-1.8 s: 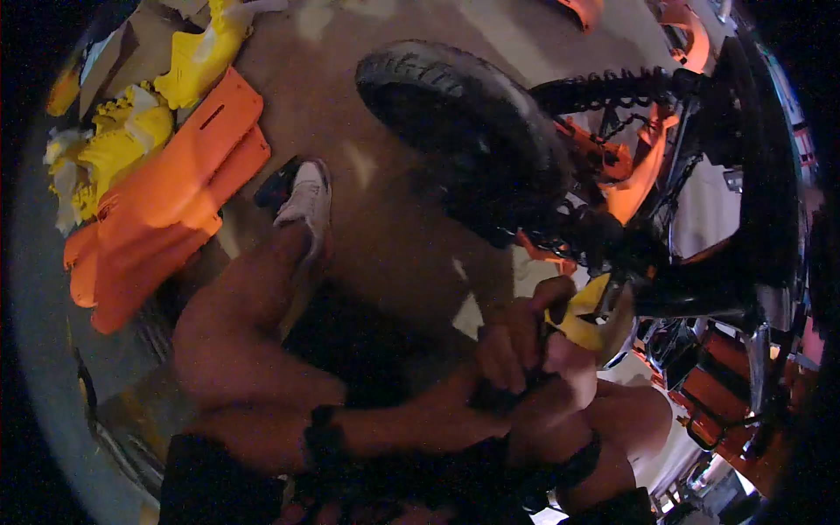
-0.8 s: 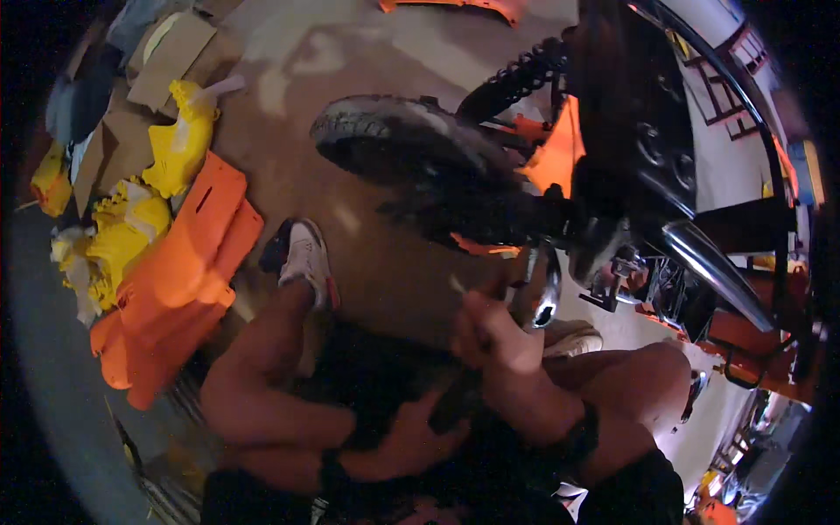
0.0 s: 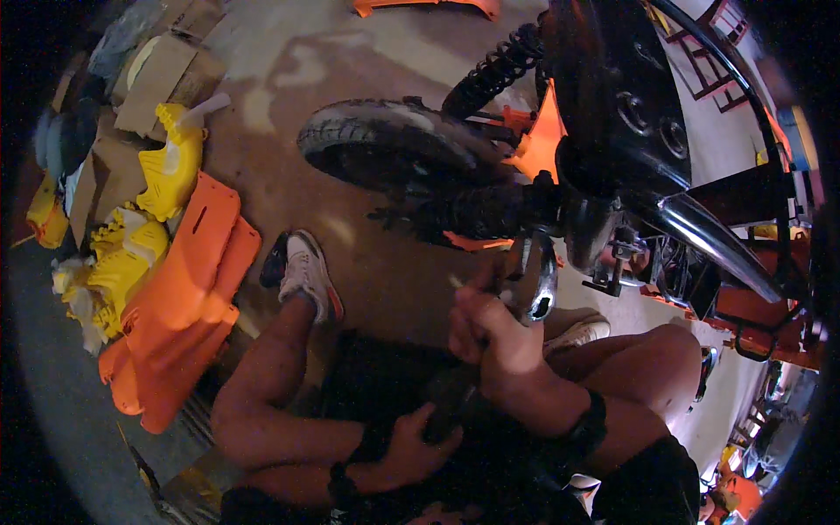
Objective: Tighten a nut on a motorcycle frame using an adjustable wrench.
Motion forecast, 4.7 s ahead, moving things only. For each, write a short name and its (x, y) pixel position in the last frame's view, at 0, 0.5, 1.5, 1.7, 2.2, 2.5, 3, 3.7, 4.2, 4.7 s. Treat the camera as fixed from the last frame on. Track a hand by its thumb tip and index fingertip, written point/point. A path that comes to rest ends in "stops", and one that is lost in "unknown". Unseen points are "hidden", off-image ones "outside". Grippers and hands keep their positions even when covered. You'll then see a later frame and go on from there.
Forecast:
large adjustable wrench with dark handle: (493, 341) (492, 340) (490, 341) (488, 339) (491, 340) (485, 343) (497, 340) (521, 327) (513, 346) (509, 336)
left hand: (458, 432)/(444, 413) (462, 423)/(453, 405) (486, 412)/(477, 382) (480, 413)/(472, 387) (483, 419)/(476, 400) (480, 426)/(474, 405) (478, 414)/(472, 386) (511, 388)/(507, 368) (485, 423)/(489, 402) (486, 411)/(484, 396)
right hand: (458, 292)/(475, 290) (455, 295)/(474, 287) (455, 305)/(470, 279) (448, 304)/(470, 282) (458, 317)/(482, 271) (458, 334)/(472, 277) (450, 341)/(448, 342) (486, 313)/(486, 322) (473, 320)/(482, 345) (475, 306)/(485, 335)

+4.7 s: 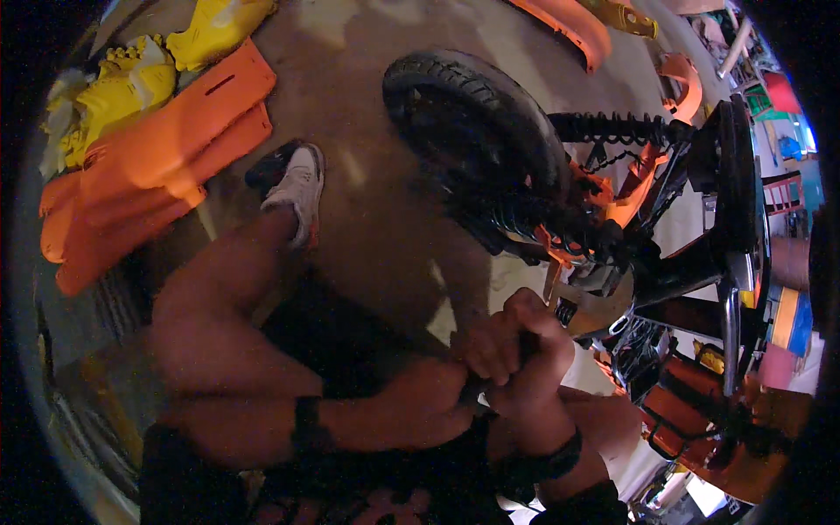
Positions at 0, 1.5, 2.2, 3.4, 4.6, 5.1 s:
large adjustable wrench with dark handle: (534, 341) (535, 339) (529, 336) (523, 329) (525, 328) (529, 333)
left hand: (472, 405)/(469, 389) (482, 399)/(474, 382) (488, 395)/(479, 382) (470, 390)/(457, 374) (463, 384)/(454, 373) (477, 391)/(462, 376)
right hand: (530, 302)/(526, 332) (527, 308)/(523, 324) (516, 308)/(507, 310) (515, 295)/(509, 306) (518, 293)/(513, 312) (521, 298)/(515, 317)

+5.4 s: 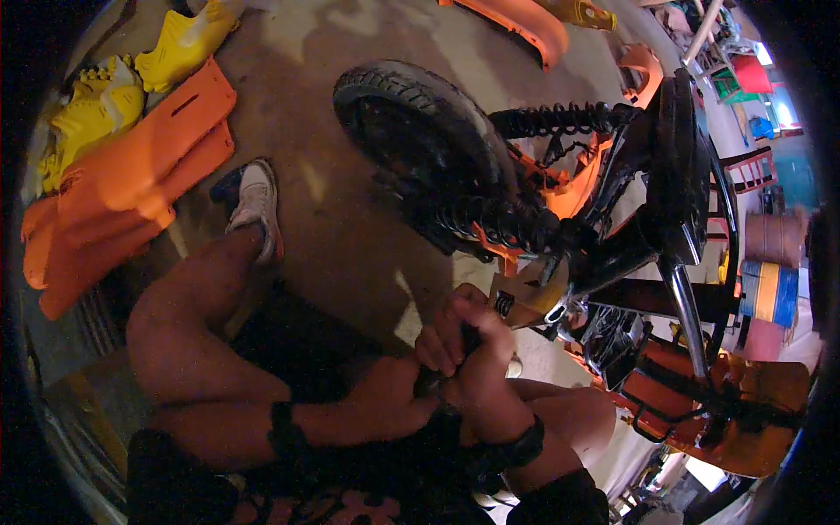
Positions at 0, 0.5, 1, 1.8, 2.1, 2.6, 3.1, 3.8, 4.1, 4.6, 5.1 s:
large adjustable wrench with dark handle: (479, 333) (477, 336) (475, 342) (477, 346) (470, 371) (484, 352) (483, 348) (468, 348) (478, 345) stops
left hand: (435, 398)/(423, 376) (441, 399)/(435, 362) (437, 398)/(435, 371) (449, 406)/(446, 383) (441, 422)/(435, 397) (449, 425)/(438, 392) (451, 415)/(447, 384) (442, 419)/(437, 390) (445, 412)/(441, 382) (443, 412)/(438, 387) (453, 409)/(448, 384)
right hand: (467, 297)/(463, 318) (464, 306)/(460, 318) (455, 316)/(448, 322) (463, 323)/(456, 325) (452, 350)/(447, 351) (472, 327)/(465, 332) (469, 322)/(458, 326) (451, 322)/(443, 323) (468, 319)/(456, 324) (456, 333)/(453, 312) (462, 320)/(456, 328)

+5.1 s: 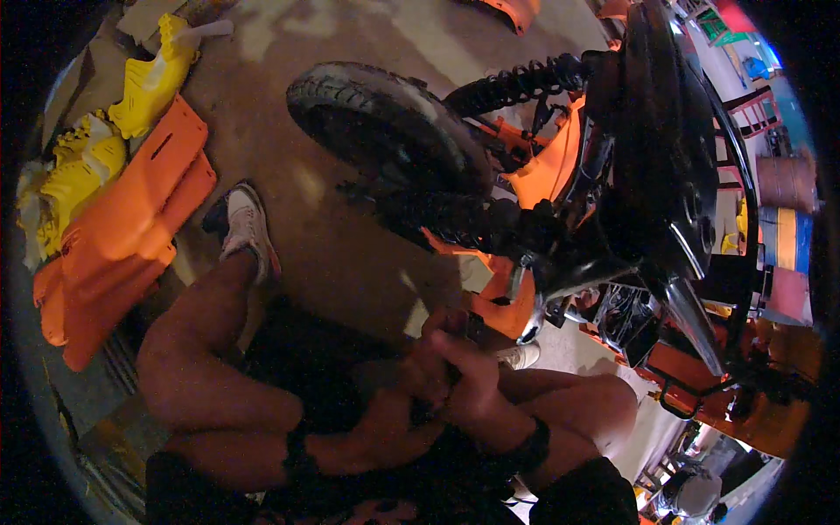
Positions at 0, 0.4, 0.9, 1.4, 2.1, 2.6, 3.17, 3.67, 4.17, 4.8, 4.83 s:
left hand: (444, 418)/(434, 394) (448, 423)/(440, 393) (440, 420)/(432, 391) (429, 417)/(423, 387) (428, 424)/(427, 392) (432, 424)/(429, 396) (433, 422)/(431, 394) (430, 425)/(424, 397) (422, 421)/(418, 395) stops
right hand: (434, 330)/(431, 337) (435, 332)/(437, 343) (432, 325)/(429, 333) (435, 330)/(421, 344) (454, 344)/(424, 350) (457, 343)/(422, 354) (457, 337)/(427, 349) (440, 343)/(422, 333) (431, 339)/(416, 335) (436, 325)/(415, 345) (436, 327)/(414, 346)

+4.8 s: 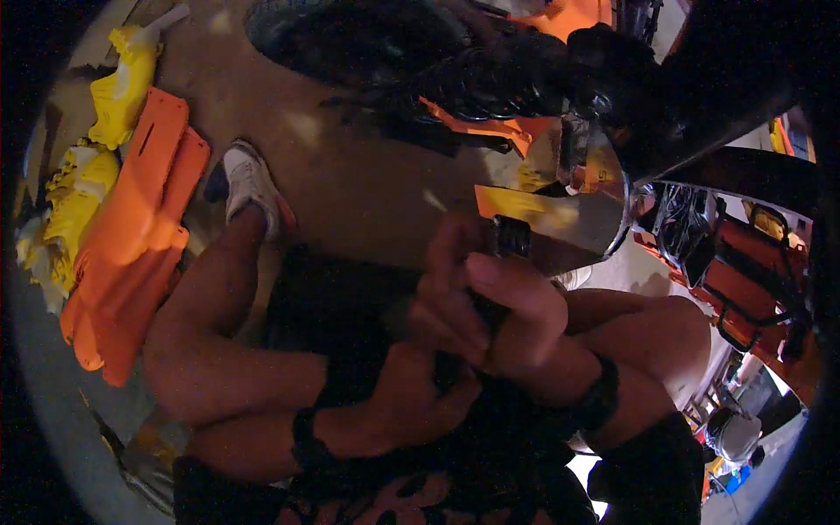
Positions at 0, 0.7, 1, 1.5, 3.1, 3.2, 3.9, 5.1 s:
large adjustable wrench with dark handle: (500, 283) (502, 280) (456, 288) (346, 244) (263, 178) (265, 195) (224, 220) (243, 99)
left hand: (469, 373)/(467, 345) (469, 379)/(465, 352) (449, 381)/(443, 357) (411, 372)/(398, 349) (378, 463)/(375, 397) (368, 480)/(370, 411) (269, 276)/(266, 211) (189, 100)/(125, 96)
right hand: (471, 247)/(445, 278) (470, 249)/(445, 281) (390, 272)/(379, 277) (542, 119)/(448, 156) (521, 135)/(466, 133) (500, 134)/(446, 131) (215, 449)/(189, 269) (276, 130)/(259, 166)

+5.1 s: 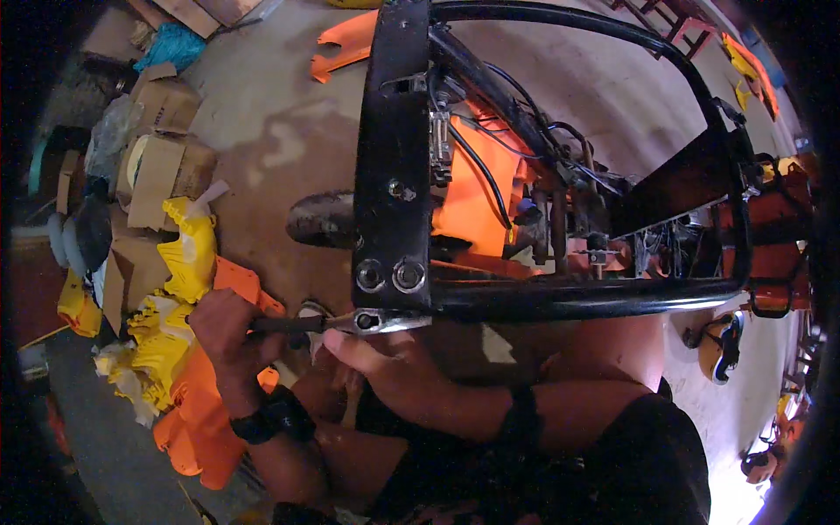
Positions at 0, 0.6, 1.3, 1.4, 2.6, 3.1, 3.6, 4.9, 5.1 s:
large adjustable wrench with dark handle: (312, 324) (326, 330) (325, 324) (326, 326) (338, 320) (342, 330) (339, 331) (333, 309) (329, 313)
left hand: (286, 323)/(254, 323) (270, 324)/(257, 336) (266, 320)/(248, 313) (262, 316)/(245, 311) (308, 327)/(298, 301) (321, 345)/(317, 328) (318, 345)/(317, 328) (288, 323)/(276, 302) (285, 330)/(274, 305)
right hand: (331, 340)/(328, 351) (342, 324)/(351, 341) (342, 311)/(339, 311) (344, 313)/(332, 309) (346, 316)/(367, 319) (340, 311)/(366, 321) (340, 326)/(354, 322) (361, 309)/(358, 349) (357, 309)/(354, 350)

